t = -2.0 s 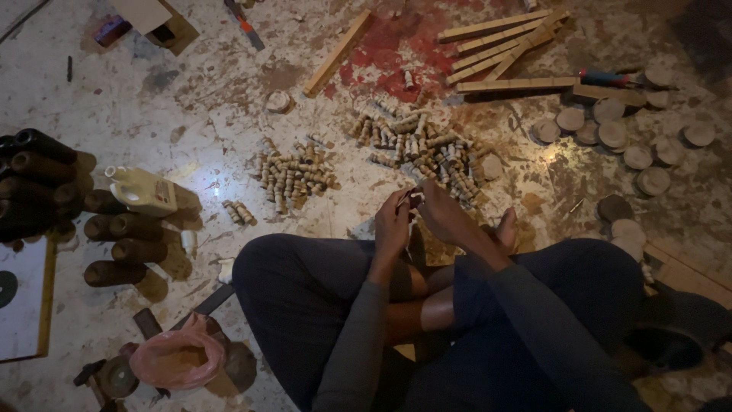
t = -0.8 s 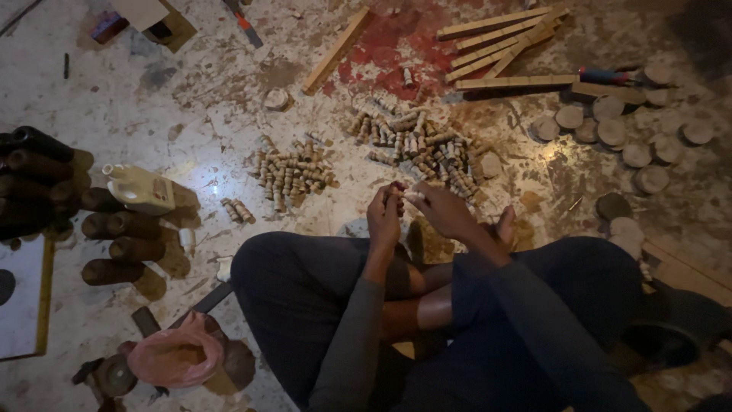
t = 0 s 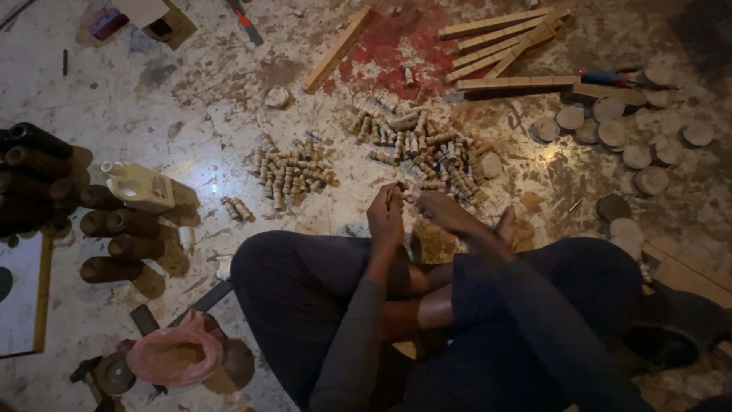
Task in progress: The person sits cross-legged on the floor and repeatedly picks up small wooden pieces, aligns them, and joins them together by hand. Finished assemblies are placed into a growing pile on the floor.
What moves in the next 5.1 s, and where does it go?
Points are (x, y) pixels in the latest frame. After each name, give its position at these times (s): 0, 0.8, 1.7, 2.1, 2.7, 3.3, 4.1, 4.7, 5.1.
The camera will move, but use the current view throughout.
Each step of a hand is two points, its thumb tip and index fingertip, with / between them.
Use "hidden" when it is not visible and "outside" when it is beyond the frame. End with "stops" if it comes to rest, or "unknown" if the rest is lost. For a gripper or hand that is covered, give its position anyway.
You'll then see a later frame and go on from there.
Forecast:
right hand: (416, 196)/(415, 204) (411, 196)/(412, 207) (415, 202)/(418, 197) (413, 203)/(418, 199) (413, 196)/(413, 192) (413, 195)/(412, 198) (418, 191)/(407, 186) (413, 194)/(415, 186) (416, 188)/(418, 184)

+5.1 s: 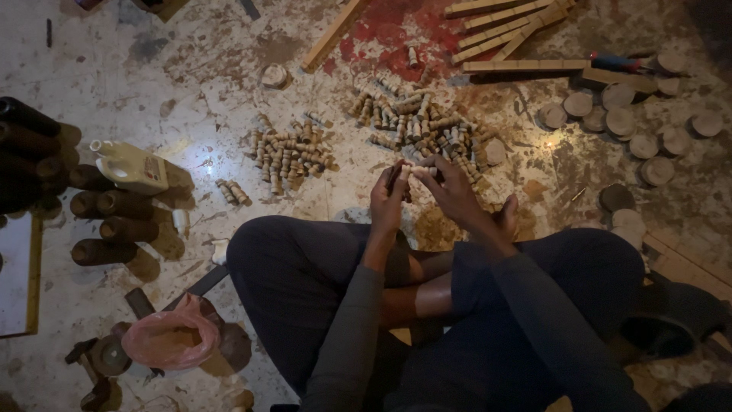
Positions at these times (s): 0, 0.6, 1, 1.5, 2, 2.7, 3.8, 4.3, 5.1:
small turned wooden spindle: (419, 171) (420, 178) (415, 182) (411, 186) (412, 186) (411, 186) (410, 185) (414, 179) (411, 174)
left hand: (403, 173)/(404, 161) (408, 174)/(414, 172) (400, 172)/(407, 172) (392, 172)/(398, 173) (394, 176)/(400, 178) (394, 174)/(401, 172) (393, 173)/(401, 175) (402, 177)/(407, 169) (400, 171)/(407, 177)
right hand: (417, 174)/(419, 170) (424, 170)/(425, 192) (416, 187)/(422, 181) (411, 196)/(417, 189) (418, 195)/(422, 190) (414, 189)/(414, 195) (412, 185)/(419, 193) (415, 179)/(415, 185) (413, 182)/(413, 173)

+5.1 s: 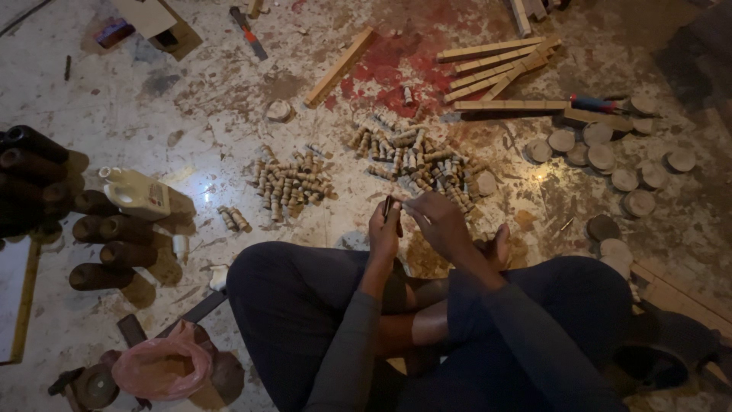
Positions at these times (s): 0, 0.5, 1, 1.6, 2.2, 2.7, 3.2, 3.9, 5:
right hand: (409, 211)/(409, 203) (408, 209)/(411, 198) (415, 203)/(423, 212) (418, 204)/(421, 215) (407, 209)/(413, 201) (422, 202)/(422, 222) (417, 207)/(417, 207) (413, 205)/(414, 195) (410, 207)/(411, 219)

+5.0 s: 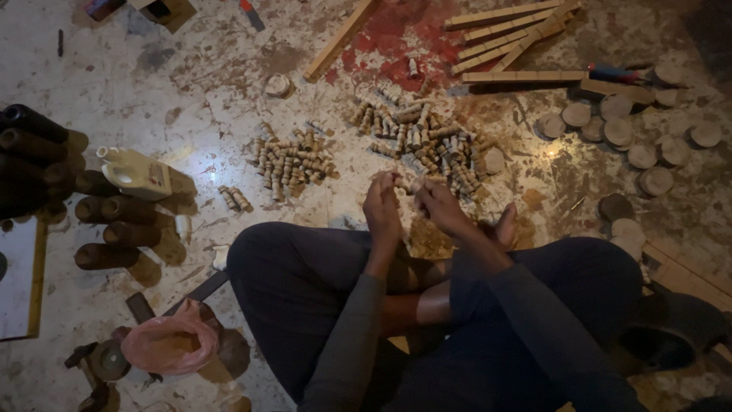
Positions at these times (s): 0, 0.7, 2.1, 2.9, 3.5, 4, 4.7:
right hand: (415, 186)/(415, 197) (417, 184)/(417, 176) (411, 193)/(413, 185) (415, 187)/(419, 197) (417, 181)/(420, 193) (410, 190)/(418, 189) (422, 181)/(423, 198)

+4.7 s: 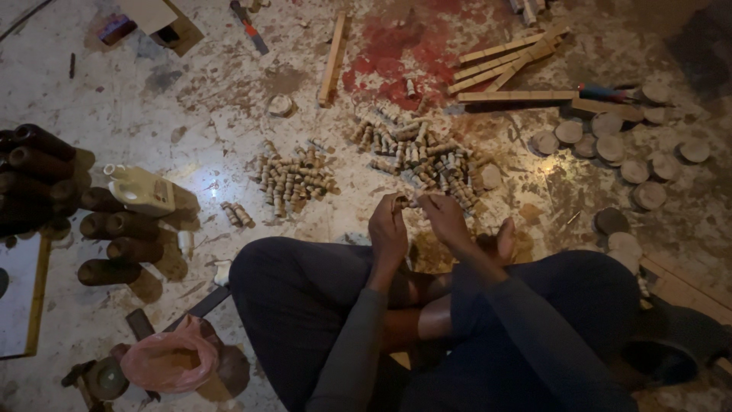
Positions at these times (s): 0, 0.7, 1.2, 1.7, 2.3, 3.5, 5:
right hand: (421, 196)/(422, 213) (420, 198)/(426, 216) (415, 200)/(418, 206) (416, 195)/(416, 202) (424, 190)/(425, 192) (412, 207)/(415, 199) (412, 208)/(418, 209)

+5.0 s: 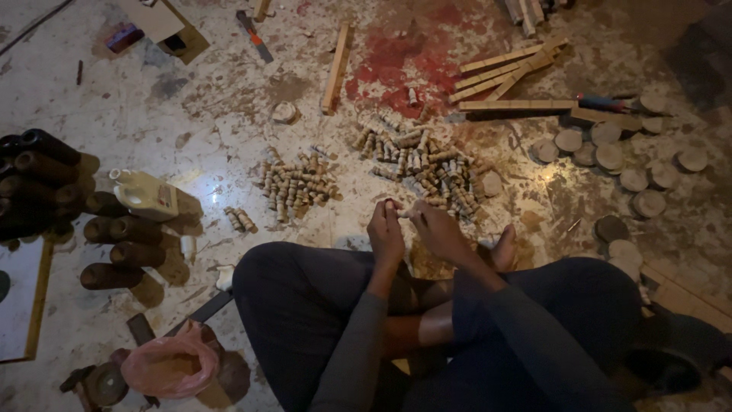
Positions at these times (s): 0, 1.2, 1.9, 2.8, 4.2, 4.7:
right hand: (413, 215)/(419, 216) (406, 217)/(410, 231) (416, 213)/(414, 225) (414, 214)/(415, 229) (406, 221)/(412, 211) (413, 214)/(414, 233)

